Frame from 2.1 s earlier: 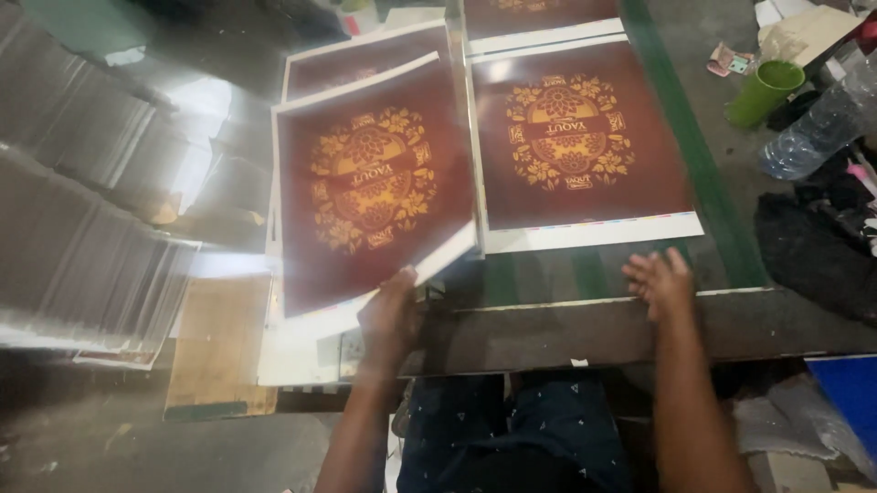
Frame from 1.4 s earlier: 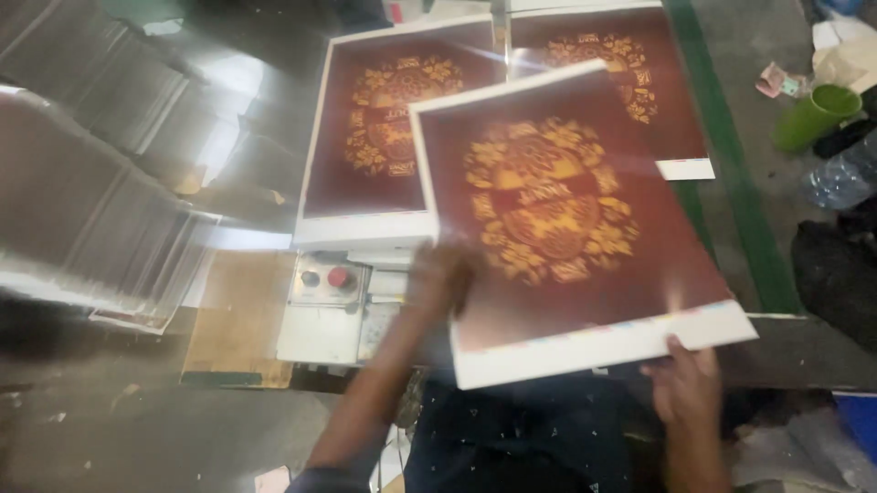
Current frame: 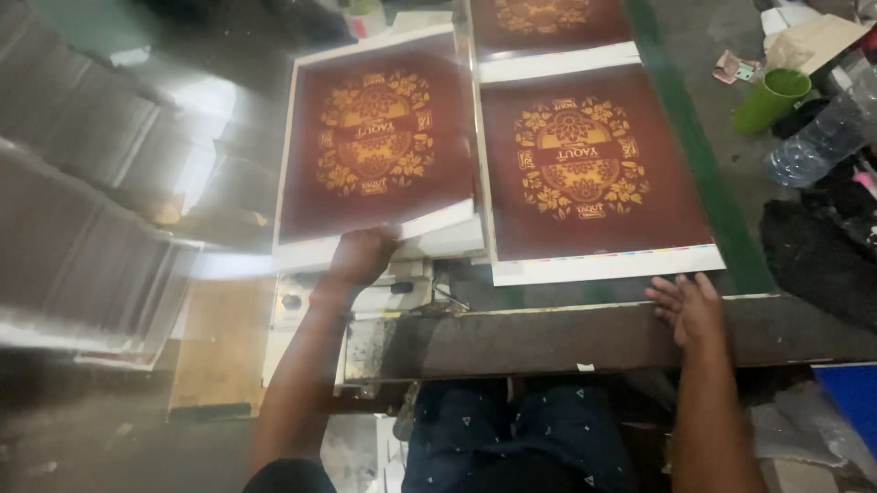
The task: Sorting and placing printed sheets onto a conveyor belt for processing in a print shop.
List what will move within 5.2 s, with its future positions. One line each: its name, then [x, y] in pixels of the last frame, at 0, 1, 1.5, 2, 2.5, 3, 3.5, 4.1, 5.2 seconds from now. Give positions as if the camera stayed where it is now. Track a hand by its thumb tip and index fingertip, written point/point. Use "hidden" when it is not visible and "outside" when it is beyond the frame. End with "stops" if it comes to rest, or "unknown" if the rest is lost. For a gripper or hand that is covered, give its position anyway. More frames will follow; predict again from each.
maroon sheet with gold print: [581, 157] [565, 62] [565, 62] [565, 62] hidden hidden hidden hidden hidden
maroon sheet with gold print: [375, 137] [569, 220] [629, 263] [595, 194] [590, 131] [590, 131] [590, 131] [590, 131] hidden
maroon sheet with gold print: hidden [375, 137] [385, 130] [382, 131] [401, 148] [514, 202] [626, 236] [602, 237] [595, 104]
maroon sheet with gold print: hidden hidden hidden hidden hidden [374, 129] [374, 129] [381, 137] [488, 196]
left hand: [395, 241]/[392, 238] [419, 261]/[403, 230] [386, 231]/[387, 222] [398, 251]/[405, 239] [440, 268]/[446, 249] [456, 257]/[459, 250] [411, 274]/[399, 224] [406, 258]/[399, 233] [497, 314]/[495, 288]
right hand: [680, 277]/[684, 272] [688, 342]/[695, 325] [734, 403]/[740, 396] [684, 302]/[687, 293] [615, 329]/[611, 312] [625, 320]/[630, 301] [749, 392]/[757, 377] [698, 371]/[707, 357] [596, 317]/[593, 303]

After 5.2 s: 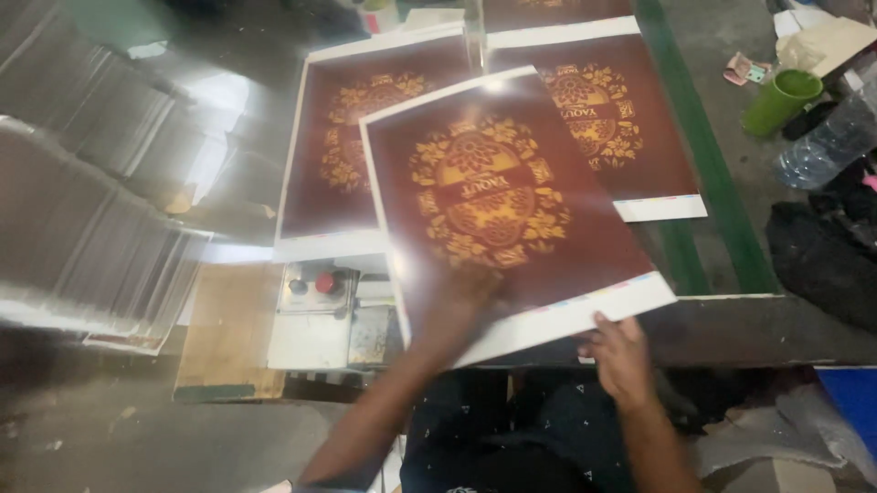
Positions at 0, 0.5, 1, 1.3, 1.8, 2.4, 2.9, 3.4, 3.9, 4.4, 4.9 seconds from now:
maroon sheet with gold print: [486, 192] [617, 221] [606, 259] [598, 214] [622, 103] [622, 103] [622, 103] hidden hidden hidden hidden
maroon sheet with gold print: [363, 123] [363, 123] [378, 142] [383, 141] [406, 149] [535, 208] [640, 259] [618, 250] [608, 198] [601, 155] [606, 89]
maroon sheet with gold print: hidden hidden hidden hidden hidden [378, 138] [387, 146] [387, 153] [390, 145] [457, 163] [479, 151]
left hand: [499, 310]/[498, 284] [396, 236]/[394, 220] [406, 260]/[398, 254] [401, 252]/[395, 249] [421, 269]/[432, 247] [424, 264]/[423, 247] [383, 234]/[385, 229] [400, 263]/[400, 259] [375, 230]/[375, 220] [472, 271]/[474, 253] [478, 285]/[481, 268]
right hand: [600, 316]/[598, 302] [752, 384]/[764, 370] [732, 416]/[741, 399] [698, 340]/[706, 325] [635, 327]/[640, 307] [663, 342]/[665, 325] [771, 429]/[775, 421] [745, 403]/[747, 390] [725, 336]/[735, 317] [594, 304]/[607, 277] [601, 199]/[624, 178]

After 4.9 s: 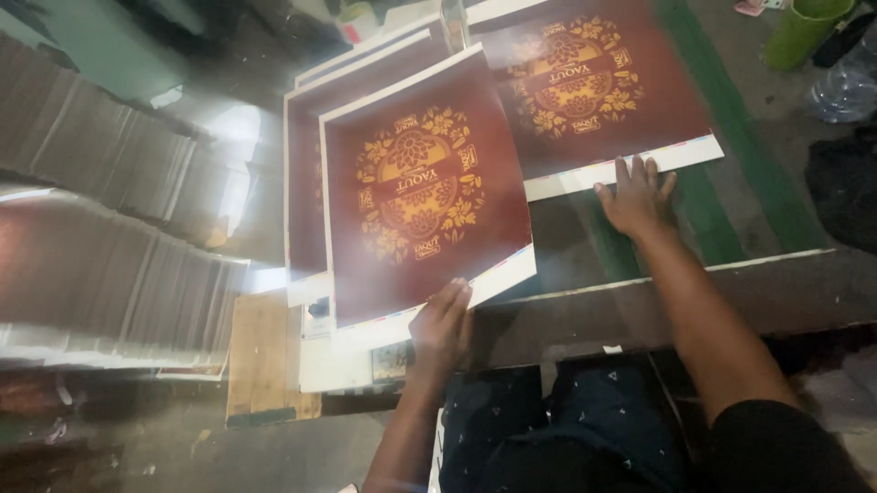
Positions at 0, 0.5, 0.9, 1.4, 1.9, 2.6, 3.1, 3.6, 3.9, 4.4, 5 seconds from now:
maroon sheet with gold print: [573, 78] [549, 47] [549, 47] hidden hidden hidden hidden hidden hidden hidden hidden
maroon sheet with gold print: [418, 185] [467, 181] [582, 219] [570, 209] [545, 131] [545, 131] [545, 131] hidden hidden hidden hidden
maroon sheet with gold print: [307, 164] [307, 164] [307, 164] [347, 191] [356, 185] [477, 221] [614, 252] [592, 220] [584, 179] [546, 76] [546, 76]
maroon sheet with gold print: hidden hidden hidden hidden hidden [359, 157] [359, 157] [368, 157] [372, 158] [366, 155] [456, 206]
left hand: [467, 303]/[466, 287] [555, 325]/[551, 296] [453, 282]/[432, 244] [427, 268]/[421, 254] [421, 268]/[415, 245] [482, 296]/[476, 273] [407, 265]/[402, 248] [415, 266]/[397, 237] [401, 260]/[391, 247] [387, 248]/[385, 238] [531, 328]/[527, 305]
right hand: [597, 188]/[620, 160] [588, 302]/[580, 290] [768, 341]/[780, 322] [738, 304]/[745, 284] [707, 257]/[728, 243] [643, 304]/[647, 282] [805, 383]/[816, 365] [755, 323]/[762, 305] [740, 294]/[754, 278] [700, 322]/[702, 302] [564, 304]/[557, 292]

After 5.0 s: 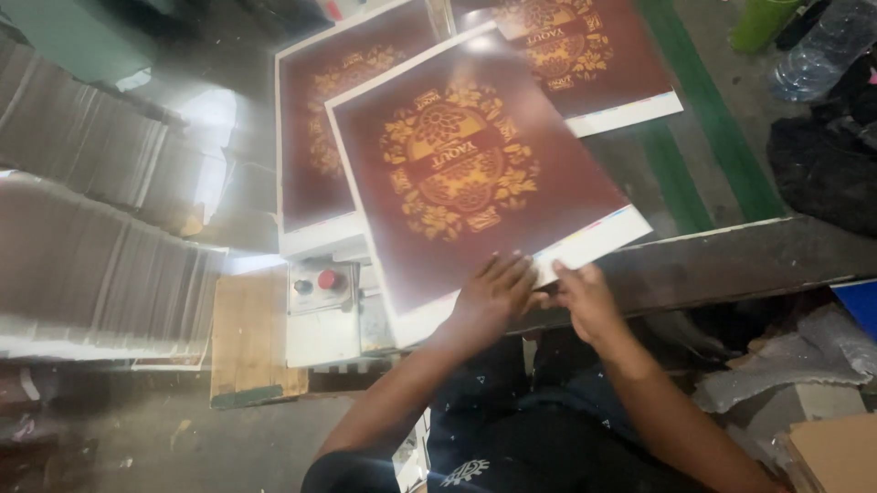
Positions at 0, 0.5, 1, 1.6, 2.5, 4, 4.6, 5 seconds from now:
maroon sheet with gold print: [456, 162] [591, 187] [601, 180] [570, 104] [570, 104] hidden hidden hidden
maroon sheet with gold print: [336, 110] [336, 110] [365, 126] [365, 121] [578, 185] [568, 101] [568, 101] hidden
maroon sheet with gold print: hidden hidden hidden hidden [357, 117] [434, 170] [547, 186] [610, 203]
left hand: [527, 288]/[523, 266] [410, 236]/[384, 204] [395, 228]/[391, 224] [397, 225]/[396, 207] [404, 236]/[377, 204] [526, 293]/[520, 277] [409, 236]/[389, 206] [385, 223]/[376, 215]
right hand: [556, 269]/[549, 258] [742, 307]/[745, 291] [714, 302]/[719, 287] [669, 254]/[680, 239] [737, 304]/[742, 287] [575, 299]/[571, 273] [712, 308]/[715, 293] [784, 355]/[790, 352]

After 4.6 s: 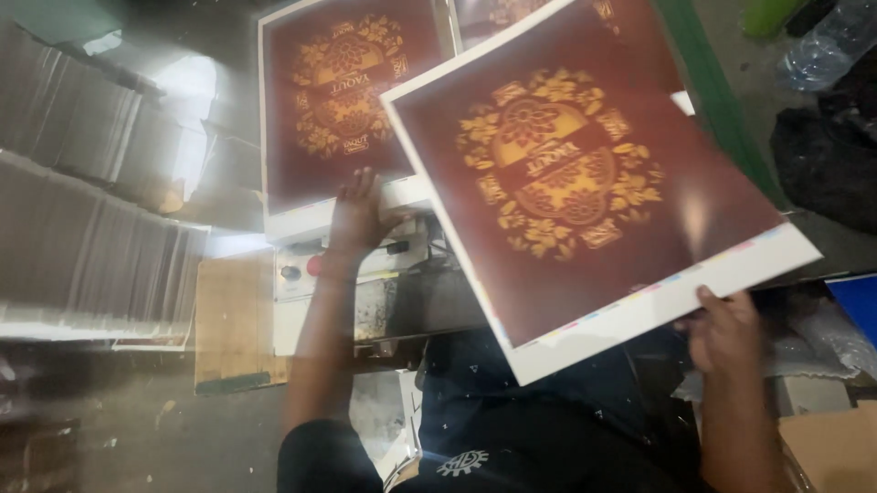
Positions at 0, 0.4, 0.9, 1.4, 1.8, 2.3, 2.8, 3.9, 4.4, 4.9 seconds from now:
maroon sheet with gold print: [559, 164] [625, 185] [585, 166] [575, 97] [575, 97] [575, 97] [575, 97] hidden hidden hidden
maroon sheet with gold print: [349, 89] [346, 88] [355, 111] [364, 122] [459, 166] [553, 176] [615, 197] [556, 33] stops
maroon sheet with gold print: hidden hidden hidden hidden [346, 78] [346, 78] [344, 88] [417, 143] [505, 179] [613, 187]
maroon sheet with gold print: hidden hidden hidden hidden hidden hidden hidden [340, 64] [340, 64] [350, 95]
left hand: [402, 211]/[381, 179] [376, 197]/[367, 189] [397, 227]/[396, 218] [418, 233]/[413, 220] [545, 301]/[541, 285] [405, 206]/[392, 181] [375, 185]/[369, 184] [489, 259]/[486, 247] [459, 223]/[449, 222] [398, 213]/[377, 177]
right hand: [699, 290]/[702, 276] [762, 336]/[767, 332] [697, 306]/[705, 292] [679, 257]/[687, 246] [579, 278]/[570, 262] [713, 294]/[717, 279] [772, 336]/[777, 316] [638, 279]/[639, 259] [651, 276]/[654, 261] [771, 335]/[777, 329]

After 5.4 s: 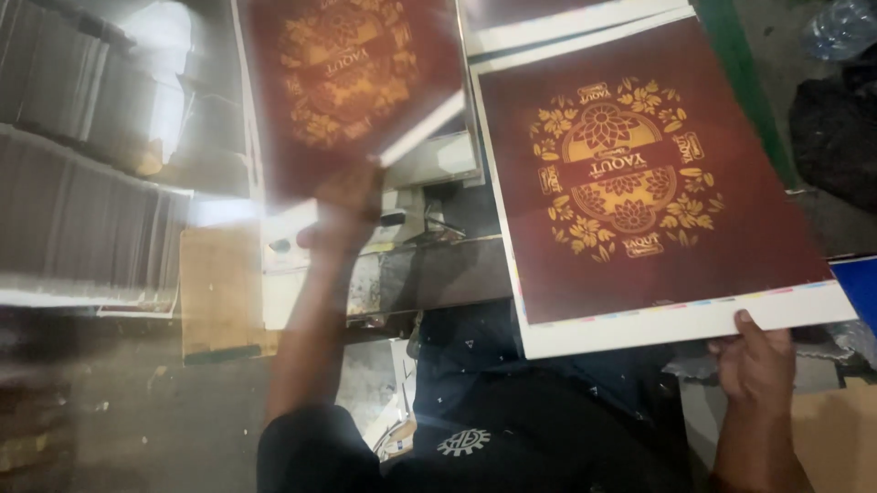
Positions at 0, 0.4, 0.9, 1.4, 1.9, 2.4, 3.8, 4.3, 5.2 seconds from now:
maroon sheet with gold print: [623, 171] [622, 136] [638, 65] [638, 65] hidden hidden hidden hidden hidden
maroon sheet with gold print: [349, 68] [347, 74] [334, 72] [461, 136] [577, 138] [640, 196] [574, 15] hidden hidden
maroon sheet with gold print: hidden hidden hidden [304, 56] [345, 76] [345, 78] [379, 79] [541, 100] [604, 129]
maroon sheet with gold print: hidden hidden hidden hidden hidden hidden outside outside [348, 57]
left hand: [374, 166]/[373, 169] [405, 207]/[393, 198] [371, 166]/[371, 159] [524, 275]/[528, 254] [430, 208]/[415, 178] [379, 173]/[380, 169] [440, 203]/[438, 192] [431, 183]/[424, 166] [369, 158]/[368, 164]
right hand: [739, 310]/[746, 296] [700, 251]/[707, 236] [691, 262]/[692, 245] [564, 251]/[558, 232] [712, 284]/[719, 265] [777, 343]/[779, 330] [612, 203]/[614, 184] [660, 233]/[668, 209] [704, 255]/[713, 237]

